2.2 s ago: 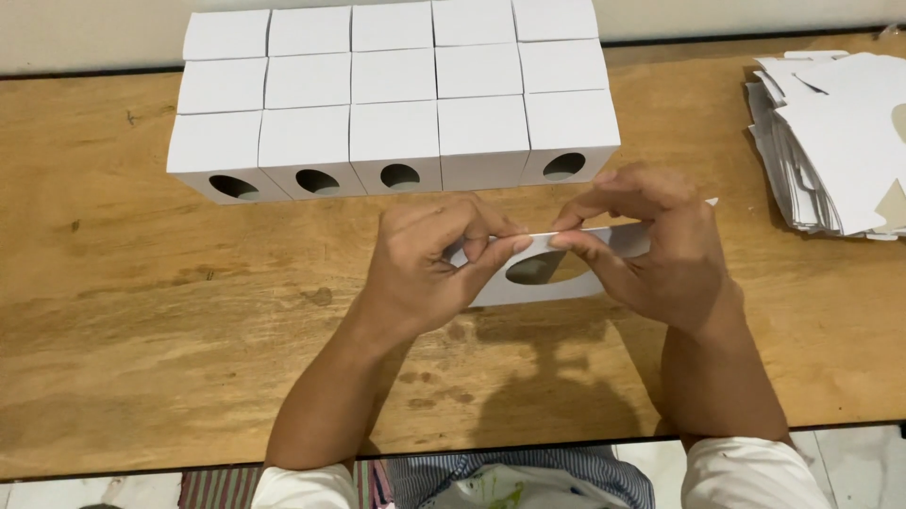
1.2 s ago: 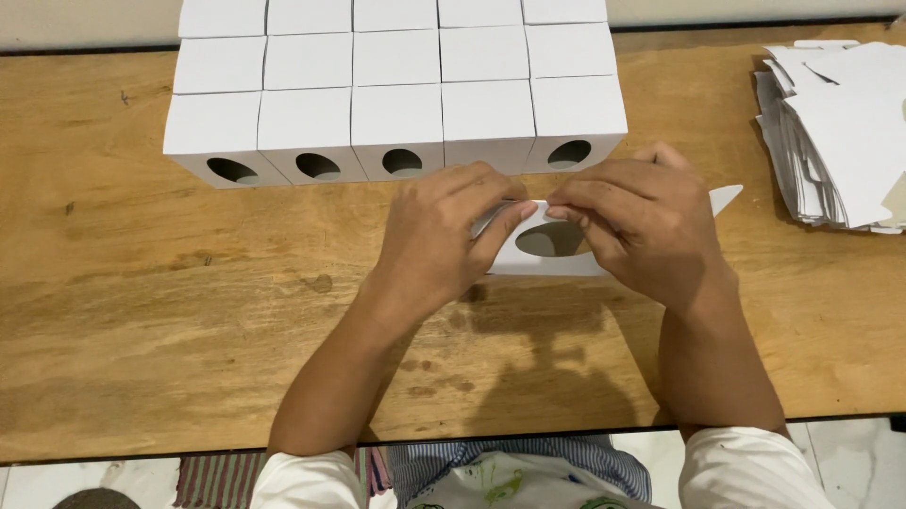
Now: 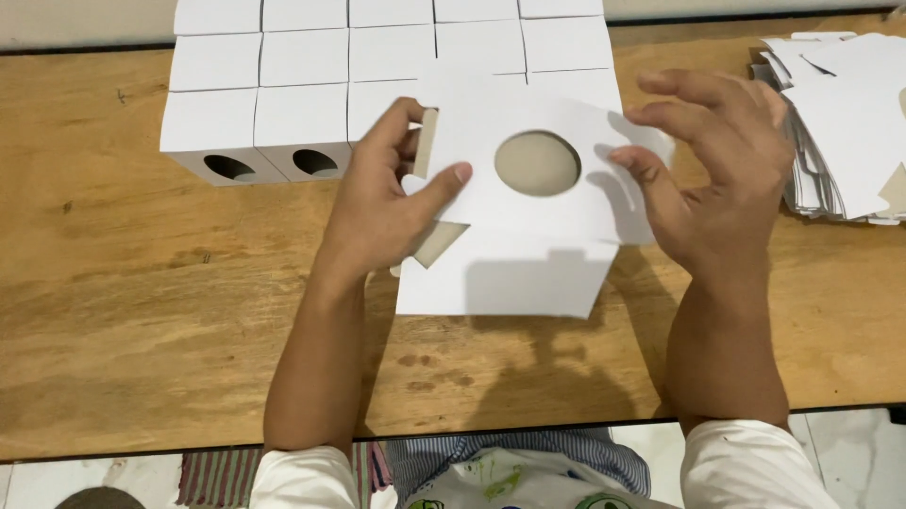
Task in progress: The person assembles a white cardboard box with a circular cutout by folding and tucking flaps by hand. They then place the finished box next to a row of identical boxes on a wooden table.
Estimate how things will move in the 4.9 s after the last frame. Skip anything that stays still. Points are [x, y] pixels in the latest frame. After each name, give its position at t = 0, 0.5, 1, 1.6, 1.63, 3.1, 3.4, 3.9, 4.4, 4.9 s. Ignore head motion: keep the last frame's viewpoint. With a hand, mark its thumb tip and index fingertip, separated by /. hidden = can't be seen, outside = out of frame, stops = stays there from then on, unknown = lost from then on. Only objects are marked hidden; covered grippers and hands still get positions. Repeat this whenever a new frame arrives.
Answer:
white cardboard box with circular cutout: [524, 198] [522, 172] [539, 208] [534, 224] [534, 224] [538, 225] [539, 228] [535, 231] [544, 237] [547, 237]
left hand: [467, 167]/[446, 141] [414, 137]/[391, 75] [439, 242]/[451, 158] [478, 206]/[474, 204] [479, 207]/[473, 205] [492, 215]/[484, 205] [500, 222]/[491, 218] [501, 225]/[493, 222] [516, 228]/[504, 233] [523, 225]/[511, 224]
right hand: [611, 142]/[636, 119] [588, 230]/[602, 246] [621, 199]/[637, 182] [617, 195]/[646, 162] [619, 195]/[645, 163] [596, 185]/[715, 159] [613, 176]/[703, 195] [604, 179]/[686, 194] [597, 188]/[673, 210] [583, 185]/[653, 225]

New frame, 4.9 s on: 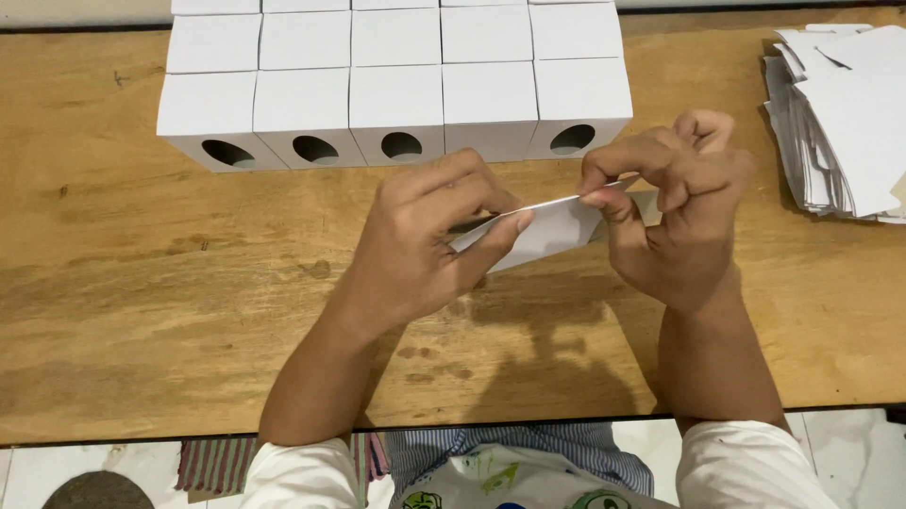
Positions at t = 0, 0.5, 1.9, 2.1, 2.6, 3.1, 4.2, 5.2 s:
white cardboard box with circular cutout: [552, 229] [552, 230] [540, 230] [535, 229] [568, 165] [593, 78] [591, 97] [529, 234]
left hand: [529, 216]/[515, 215] [538, 215]/[521, 208] [524, 216]/[495, 231] [515, 213]/[491, 223] [471, 156]/[380, 45] [497, 182]/[377, 35] [519, 175]/[371, 25] [437, 295]/[461, 106]
right hand: [591, 176]/[662, 218] [583, 184]/[632, 219] [552, 216]/[586, 175] [566, 212]/[591, 197] [694, 128]/[699, 137] [790, 104]/[785, 118] [658, 138]/[724, 106] [591, 314]/[632, 217]

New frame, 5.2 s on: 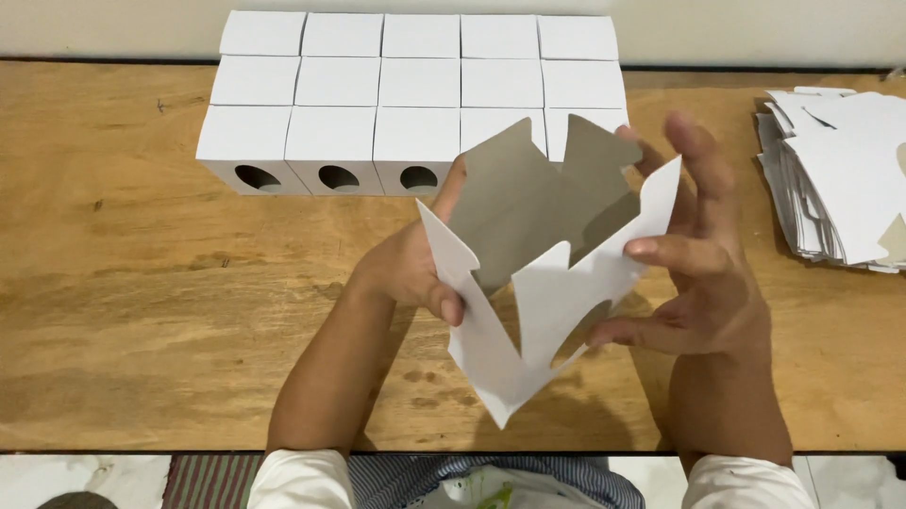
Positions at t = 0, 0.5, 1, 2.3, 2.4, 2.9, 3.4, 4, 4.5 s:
white cardboard box with circular cutout: [538, 262] [551, 296] [574, 258] [542, 212] [542, 205] [545, 200] [558, 205] stops
left hand: [450, 315]/[478, 145] [457, 320]/[545, 172] [492, 375]/[527, 196] [534, 262]/[528, 237] [526, 258]/[517, 235] [518, 246]/[511, 221] [529, 226]/[516, 214] [524, 220]/[513, 209] [527, 229]/[515, 215]
right hand: [594, 338]/[633, 249] [593, 369]/[639, 283] [584, 330]/[627, 272] [577, 266]/[567, 210] [574, 266]/[588, 195] [626, 239]/[621, 212] [628, 224]/[641, 203] [633, 206]/[631, 200] [632, 204]/[712, 238]

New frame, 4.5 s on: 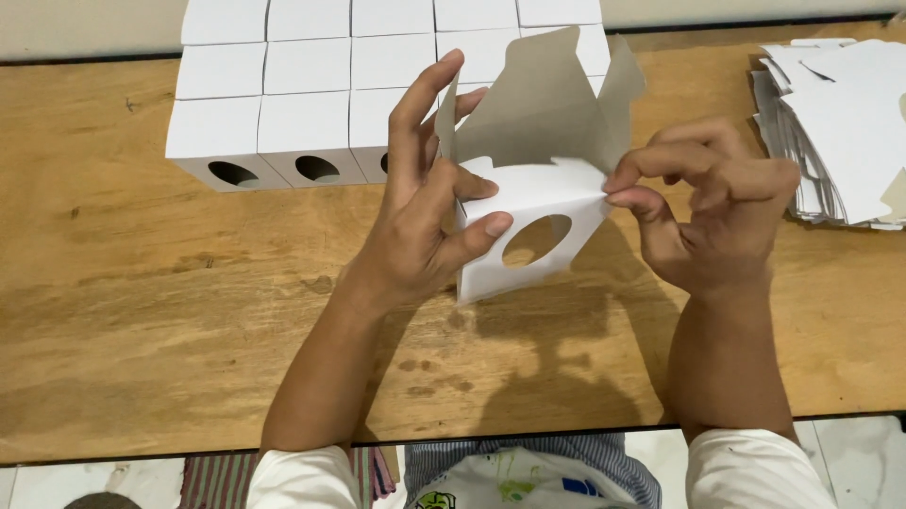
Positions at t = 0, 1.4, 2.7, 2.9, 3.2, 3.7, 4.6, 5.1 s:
white cardboard box with circular cutout: [538, 178] [532, 182] [538, 183] [535, 187] [537, 190] [535, 199] [545, 206] [539, 209]
left hand: [504, 213]/[493, 199] [509, 214]/[499, 200] [525, 236]/[497, 211] [529, 230]/[498, 217] [535, 238]/[501, 219] [530, 238]/[500, 222] [539, 244]/[497, 240] [544, 246]/[488, 239]
right hand: [617, 180]/[703, 210] [594, 188]/[686, 190] [581, 201]/[661, 173] [579, 198]/[663, 190] [568, 200]/[656, 196] [568, 198]/[649, 213] [555, 227]/[603, 194] [557, 229]/[614, 167]

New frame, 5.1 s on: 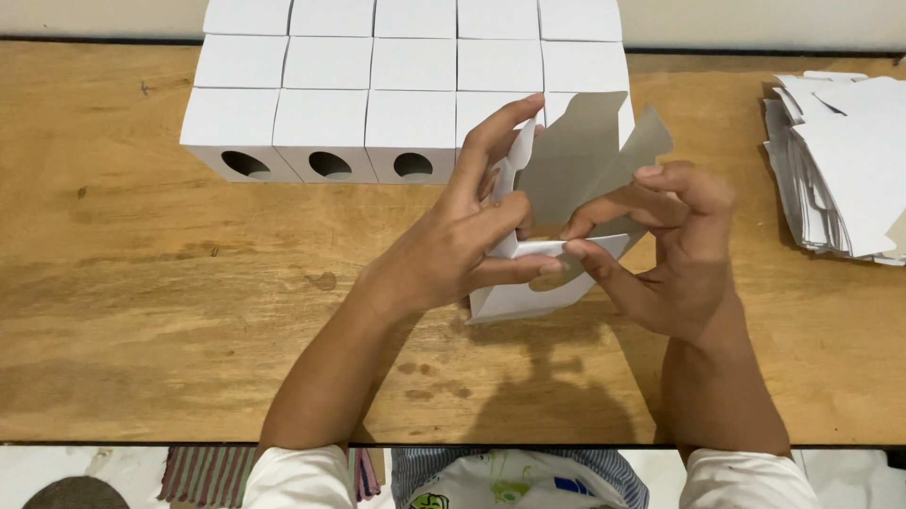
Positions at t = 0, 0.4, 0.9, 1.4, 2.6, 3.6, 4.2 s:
left hand: [562, 258]/[505, 248] [569, 257]/[513, 241] [573, 265]/[514, 242] [574, 271]/[531, 237] [584, 276]/[559, 212] [554, 241]/[538, 175] [565, 251]/[548, 185]
right hand: [575, 242]/[640, 185] [573, 249]/[624, 191] [565, 256]/[620, 189] [562, 256]/[619, 225] [550, 261]/[607, 223] [569, 206]/[600, 205] [613, 213]/[631, 219]

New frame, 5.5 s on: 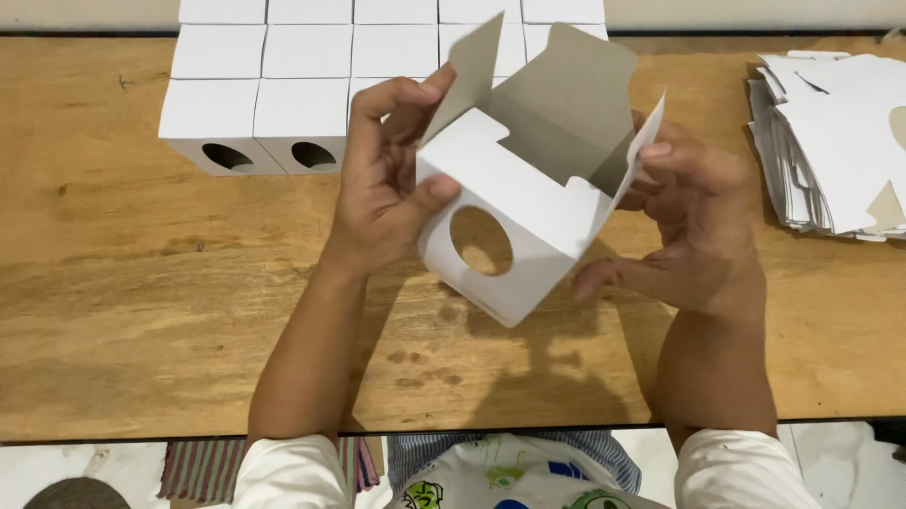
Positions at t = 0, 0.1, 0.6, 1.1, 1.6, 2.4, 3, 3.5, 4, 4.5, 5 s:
white cardboard box with circular cutout: [531, 184] [526, 167] [533, 140] [536, 142] [527, 147] [523, 148] [525, 160] stops
left hand: [450, 183]/[426, 101] [442, 153]/[417, 104] [550, 260]/[525, 141] [533, 245]/[514, 146] [543, 243]/[527, 168] [527, 242]/[512, 151] [518, 236]/[507, 147] [518, 240]/[507, 141] [518, 239]/[505, 137] stops
right hand: [580, 295]/[648, 158] [560, 262]/[641, 153] [540, 234]/[601, 142] [542, 250]/[567, 147] [542, 228]/[547, 158] [589, 223]/[577, 164] [604, 191]/[636, 191] [595, 175]/[645, 215] [591, 196]/[658, 190] [579, 203]/[662, 165] [584, 206]/[651, 185]

